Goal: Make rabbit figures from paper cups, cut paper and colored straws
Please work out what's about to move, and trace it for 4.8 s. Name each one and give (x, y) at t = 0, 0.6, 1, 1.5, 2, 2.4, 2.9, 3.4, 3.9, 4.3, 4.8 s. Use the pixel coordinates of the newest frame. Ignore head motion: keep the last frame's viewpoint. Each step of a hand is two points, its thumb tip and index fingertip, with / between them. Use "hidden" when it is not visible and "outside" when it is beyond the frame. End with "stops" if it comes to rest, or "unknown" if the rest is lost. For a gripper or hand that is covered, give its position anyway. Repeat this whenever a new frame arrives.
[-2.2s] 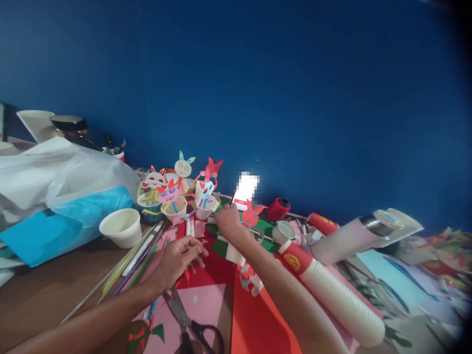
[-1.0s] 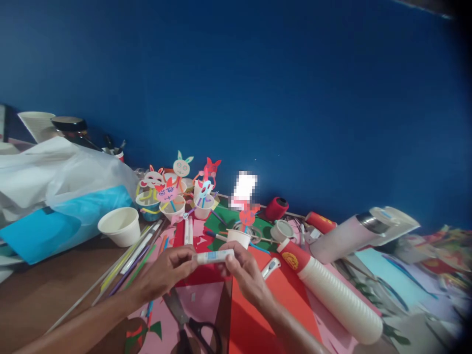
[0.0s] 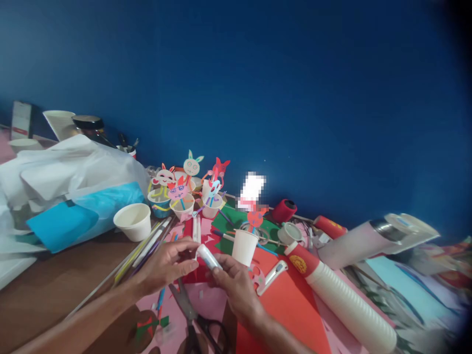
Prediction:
white glue stick: (209, 261) (200, 259) (200, 259) (200, 258) (200, 258) (200, 258) (203, 262) (222, 254) (230, 259) (222, 267) (220, 271)
left hand: (199, 264)/(207, 255) (200, 259)/(202, 259) (199, 258)/(200, 259) (201, 257)/(202, 258) (201, 256)/(200, 259) (202, 258)/(201, 262) (205, 264)/(207, 258) (200, 260)/(208, 254) (200, 257)/(208, 240) stops
right hand: (214, 267)/(211, 259) (211, 269)/(211, 273) (213, 271)/(210, 274) (212, 273)/(210, 276) (215, 265)/(209, 281) (214, 266)/(208, 279) (212, 268)/(208, 259) (231, 261)/(226, 253) (231, 265)/(228, 254) (220, 277)/(217, 261) (220, 280)/(215, 265)

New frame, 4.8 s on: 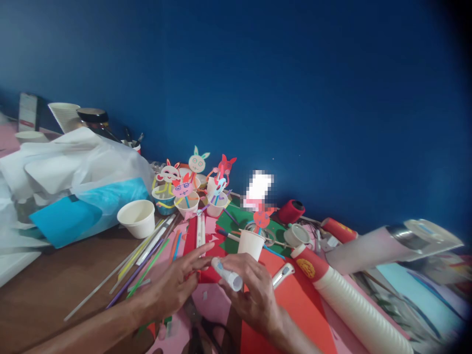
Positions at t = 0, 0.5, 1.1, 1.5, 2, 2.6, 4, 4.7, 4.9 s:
white glue stick: (227, 274) (226, 273) (229, 270) (227, 269) (231, 267) (224, 276) (224, 286) (234, 272) (243, 261)
left hand: (206, 275)/(214, 243) (206, 274)/(216, 242) (206, 269)/(211, 239) (209, 266)/(214, 240) (206, 261)/(208, 239) (206, 259)/(209, 234) unknown
right hand: (227, 284)/(222, 268) (227, 281)/(220, 265) (228, 279)/(222, 264) (228, 278)/(221, 263) (230, 278)/(227, 261) (224, 284)/(217, 269) (232, 304)/(221, 287) (239, 286)/(230, 269) (246, 273)/(240, 258)

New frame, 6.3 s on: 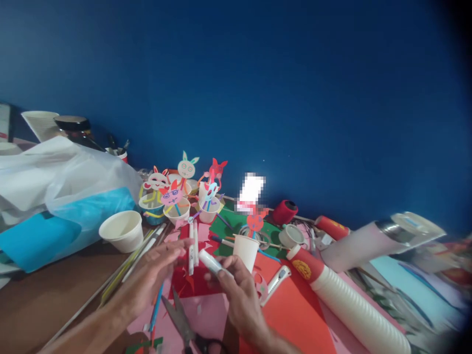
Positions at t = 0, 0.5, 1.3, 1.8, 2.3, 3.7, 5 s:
white glue stick: (213, 265) (201, 269) (196, 264) (197, 265) (199, 268) (198, 266) (186, 255)
clear glue stick cap: outside outside outside outside outside outside (187, 336)
left hand: (183, 249)/(188, 252) (208, 283)/(211, 290) (199, 269)/(203, 276) (199, 270)/(207, 265) (199, 273)/(204, 277) (199, 271)/(203, 274) (192, 275)/(196, 282)
right hand: (221, 272)/(224, 270) (211, 276)/(203, 281) (215, 269)/(191, 299) (207, 282)/(201, 292) (204, 289)/(197, 283) (203, 281)/(200, 291) (184, 338)/(182, 325)

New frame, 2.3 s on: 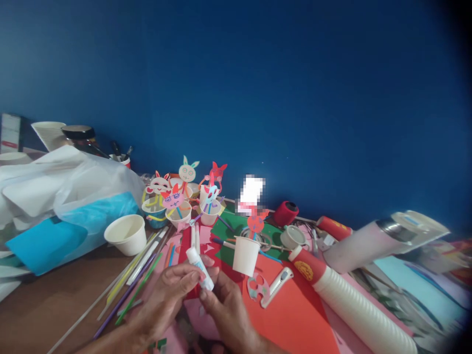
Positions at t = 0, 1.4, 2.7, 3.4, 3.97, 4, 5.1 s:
white glue stick: (200, 268) (199, 267) (187, 258) (203, 280) (203, 287) (202, 287) (184, 287)
clear glue stick cap: (166, 353) (166, 353) (189, 334) (215, 279) hidden hidden hidden
left hand: (200, 273)/(205, 278) (200, 271)/(204, 275) (194, 276)/(198, 282) (203, 301)/(209, 311) (204, 309)/(207, 321) (204, 310)/(206, 322) (190, 256)/(187, 263)
right hand: (206, 289)/(198, 284) (205, 282)/(201, 291) (186, 337)/(184, 324) (217, 287)/(210, 271) (211, 295)/(209, 289) (210, 295)/(209, 288) (189, 302)/(195, 290)

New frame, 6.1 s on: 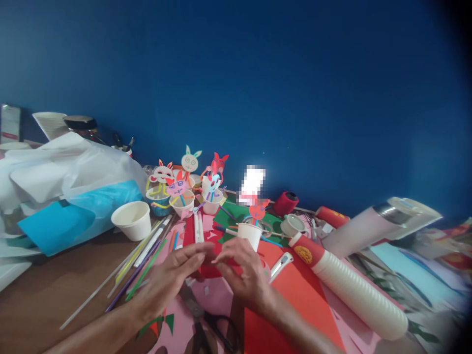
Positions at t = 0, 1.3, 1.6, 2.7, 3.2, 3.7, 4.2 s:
paper cup with red rabbit figure: (249, 237) (249, 237) (249, 237) (249, 237) (249, 237) (262, 234) (259, 225)
small pink paper piece: (211, 256) (219, 260) (224, 259) (250, 228) (272, 211) (275, 211) (279, 209)
left hand: (206, 255)/(211, 247) (208, 282)/(212, 238) (206, 285)/(216, 242) (219, 250)/(226, 243) (240, 230)/(235, 223) (252, 241)/(242, 241) (247, 238)/(239, 224)
right hand: (222, 260)/(217, 262) (225, 258)/(225, 265) (230, 254)/(229, 260) (253, 229)/(252, 233) (277, 211)/(275, 216) (279, 210)/(277, 215) (283, 209)/(280, 212)

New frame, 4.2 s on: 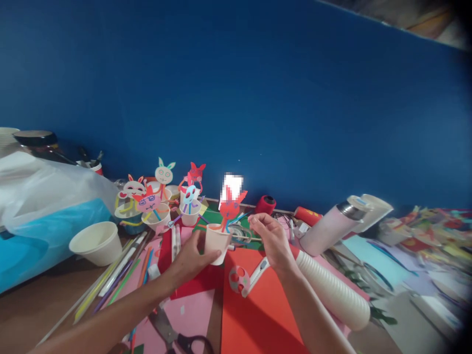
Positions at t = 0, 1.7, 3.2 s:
paper cup with red rabbit figure: (217, 244) hidden (209, 232)
small pink paper piece: (250, 219) (240, 224) (240, 223)
right hand: (253, 219)/(252, 222) (241, 225)/(244, 229) (242, 227)/(243, 225)

